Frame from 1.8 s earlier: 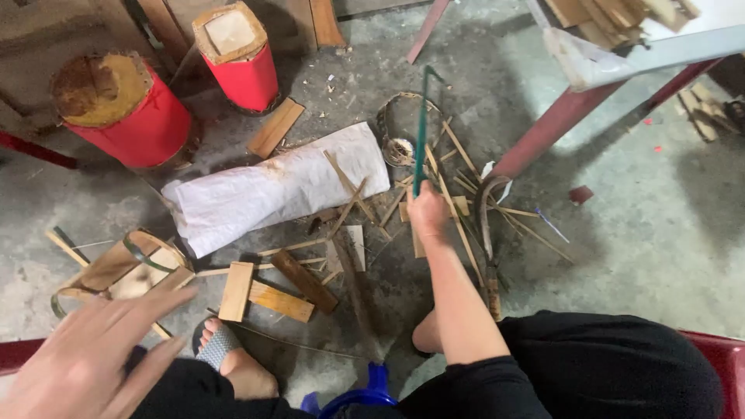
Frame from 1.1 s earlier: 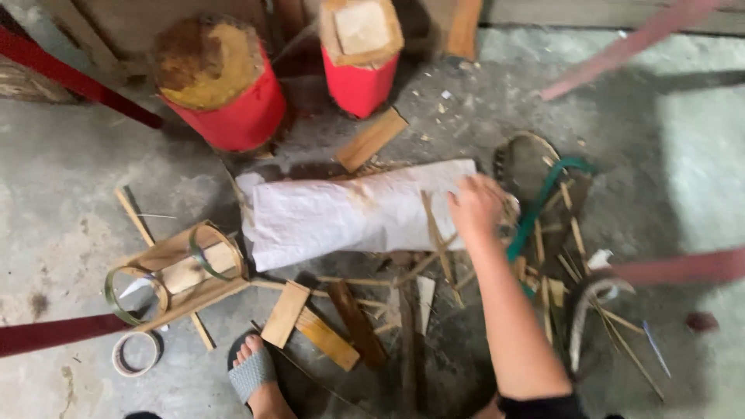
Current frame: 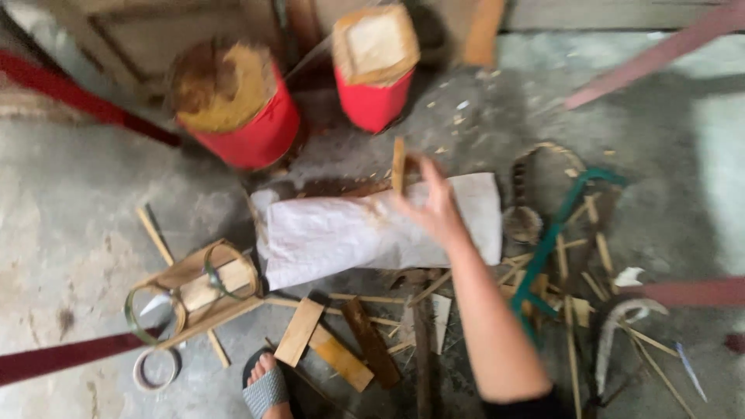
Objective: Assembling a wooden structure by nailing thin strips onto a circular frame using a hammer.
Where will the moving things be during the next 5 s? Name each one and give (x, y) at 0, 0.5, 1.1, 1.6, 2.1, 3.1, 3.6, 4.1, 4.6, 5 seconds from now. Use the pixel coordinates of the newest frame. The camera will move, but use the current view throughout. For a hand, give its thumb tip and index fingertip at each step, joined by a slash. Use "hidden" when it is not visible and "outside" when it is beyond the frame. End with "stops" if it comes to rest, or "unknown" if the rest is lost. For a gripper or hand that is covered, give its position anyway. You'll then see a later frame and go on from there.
wooden slat with dark streak: (399, 166) (436, 349) (428, 410) (315, 351) (308, 309) (383, 287) (379, 276) (392, 286) (395, 282) (395, 278)
wooden-handled claw hammer: (423, 349) (423, 349) (423, 349) (423, 349) (423, 349) (468, 338) (445, 325) (441, 320) (435, 331) (416, 320)
left hand: (301, 407)/(295, 393) outside/(325, 410) outside/(414, 368) (312, 357)/(301, 357) (310, 321)/(292, 307) (382, 295)/(377, 285) (381, 288)/(377, 281) (395, 293)/(392, 287) (392, 288)/(388, 281) (394, 285)/(389, 279)
right hand: (390, 199)/(408, 156) (469, 324)/(424, 292) (441, 349)/(403, 330) (468, 306)/(464, 293) (448, 342)/(452, 340) (448, 329)/(453, 329) (426, 313)/(448, 281) (423, 302)/(439, 263) (420, 310)/(436, 273) (410, 314)/(422, 269)

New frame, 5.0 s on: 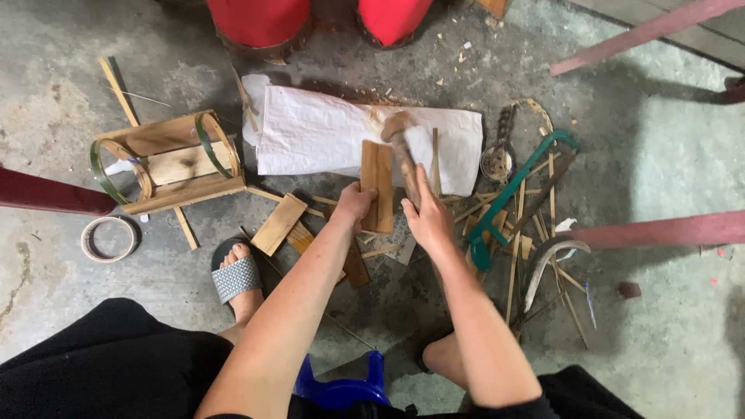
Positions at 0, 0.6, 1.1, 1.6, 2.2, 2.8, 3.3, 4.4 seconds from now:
wooden slat with dark streak: (377, 186) (356, 163) (373, 203) (414, 258) (336, 230) (361, 235) (571, 314) (549, 180)
wooden-handled claw hammer: (417, 198) (427, 208) (425, 243) (425, 243) (407, 205) (541, 184) (675, 279) (643, 238)
left hand: (376, 190)/(369, 187) (354, 172)/(378, 182) (373, 215)/(391, 238) (363, 197)/(425, 172) (274, 158)/(349, 142) (308, 142)/(385, 111) (543, 344)/(607, 206) (549, 193)/(570, 166)
right hand: (402, 203)/(420, 164) (418, 215)/(435, 187) (447, 162)/(435, 154) (451, 212)/(441, 210) (395, 210)/(409, 204) (514, 192)/(527, 173) (721, 285)/(700, 291) (603, 230)/(620, 215)

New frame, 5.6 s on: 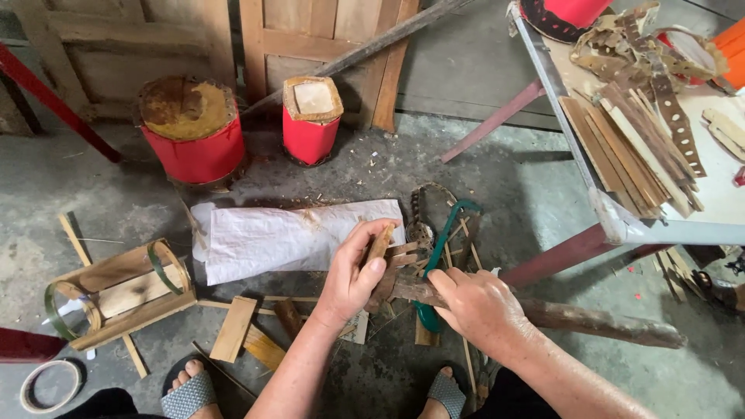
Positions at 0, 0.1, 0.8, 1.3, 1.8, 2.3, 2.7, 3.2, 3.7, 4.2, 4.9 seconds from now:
wooden slat with dark streak: (378, 250) (378, 251) (345, 271) (363, 372) stops
wooden-handled claw hammer: (512, 310) (513, 310) (499, 301) (490, 294) (477, 292) (461, 298) (459, 306) (433, 336) (444, 346) stops
hooped wooden drum frame: (121, 293) (121, 293) (121, 293) (121, 293) (121, 293) (121, 293) (121, 293) (121, 293) (121, 293) (121, 293) (136, 287)
small metal nail: hidden hidden hidden hidden (365, 252) (324, 246) (298, 249) (327, 279) (310, 275) (309, 273) (333, 266)
left hand: (382, 257)/(397, 225) (381, 260)/(396, 227) (282, 210)/(344, 203) (335, 232)/(341, 232) (363, 255)/(366, 248) (323, 243)/(330, 242) (295, 247)/(295, 248) (324, 279)/(326, 279) (301, 280)/(304, 280) (304, 270)/(305, 271) (66, 296)/(56, 293)
right hand: (436, 312)/(439, 287) (436, 312)/(439, 288) (435, 302)/(436, 284) (443, 299)/(437, 276) (430, 297)/(431, 280) (418, 315)/(416, 300) (406, 311)/(406, 291) (392, 317)/(399, 307) (327, 275)/(318, 268) (311, 278)/(310, 275) (336, 267)/(332, 257)

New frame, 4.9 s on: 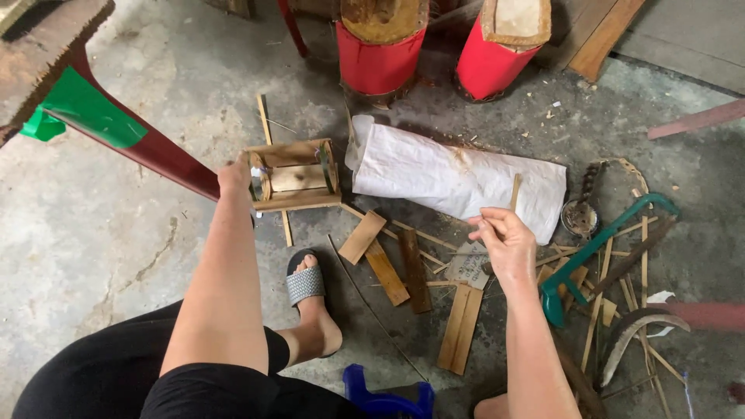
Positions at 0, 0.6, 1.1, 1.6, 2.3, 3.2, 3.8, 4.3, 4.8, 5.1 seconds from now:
hooped wooden drum frame: (292, 175) (302, 184) (373, 175) (462, 207) (538, 237) (538, 236) (503, 244) (440, 212) (432, 157) (434, 121)
left hand: (247, 165)/(241, 160) (285, 165)/(290, 164) (337, 158)/(357, 153) (392, 189)/(416, 192) (436, 210)/(462, 216) (439, 194)/(444, 207) (460, 206)/(484, 225) (420, 188)/(430, 190) (410, 158)/(415, 155) (416, 128)/(423, 125)
right hand: (482, 224)/(481, 211) (472, 223)/(467, 211) (494, 222)/(491, 215) (542, 234)/(538, 228) (657, 260)/(653, 253) (659, 276)/(656, 271) (539, 251)/(533, 248) (449, 264)/(442, 263) (503, 249)/(505, 239) (490, 292)/(485, 289)

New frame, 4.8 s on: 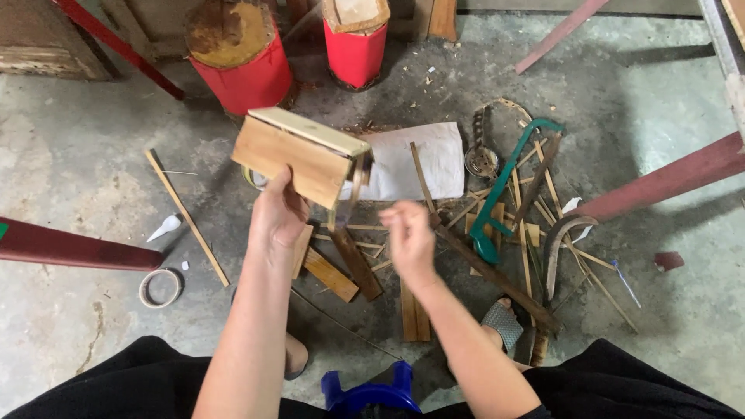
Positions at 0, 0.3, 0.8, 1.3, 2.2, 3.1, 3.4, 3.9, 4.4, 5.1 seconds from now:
wooden slat with dark streak: (416, 312) (416, 312) (415, 293) (413, 294) (375, 168) (316, 144) (321, 147) (322, 147) (313, 143) (313, 143)
hooped wooden drum frame: (303, 159) (299, 127) (309, 137) (313, 140) (325, 82) (355, 128) (360, 130) (364, 131) (351, 131) (349, 132)
left hand: (283, 167)/(289, 163) (286, 138)/(294, 133) (297, 136)/(291, 128) (302, 136)/(299, 132) (322, 87)/(315, 74) (351, 136)/(349, 129) (354, 140)/(353, 133) (358, 147)/(356, 140) (335, 136)/(334, 129) (338, 133)/(337, 128)
right hand: (394, 218)/(392, 208) (423, 259)/(419, 258) (412, 287)/(429, 296) (406, 287)/(427, 295) (382, 187)/(378, 190) (385, 188)/(380, 191) (389, 188)/(385, 191) (377, 192)/(374, 190) (375, 186)/(372, 186) (383, 181)/(381, 181)

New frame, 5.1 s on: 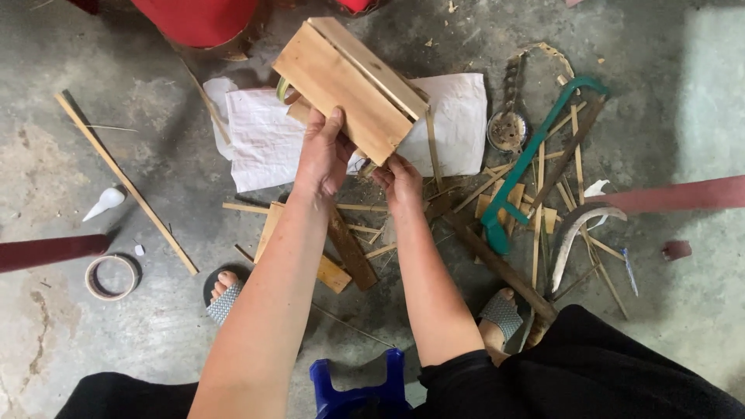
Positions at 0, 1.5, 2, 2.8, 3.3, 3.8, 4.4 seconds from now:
wooden slat with dark streak: (303, 114) (303, 114) (303, 114) (319, 131) (344, 115) (343, 112) (352, 116)
hooped wooden drum frame: (349, 93) (343, 86) (337, 95) (359, 87) (392, 83) (386, 80) (395, 83)
left hand: (338, 104)/(336, 95) (335, 83)/(336, 77) (324, 107)/(323, 96) (329, 160)/(304, 142) (340, 143)/(326, 118) (344, 142)/(326, 118) (348, 142)/(332, 117)
right hand: (388, 155)/(385, 153) (400, 140)/(400, 129) (383, 128)/(389, 128) (383, 137)/(387, 134) (407, 138)/(412, 132) (406, 140)/(410, 132) (411, 144)/(414, 135)

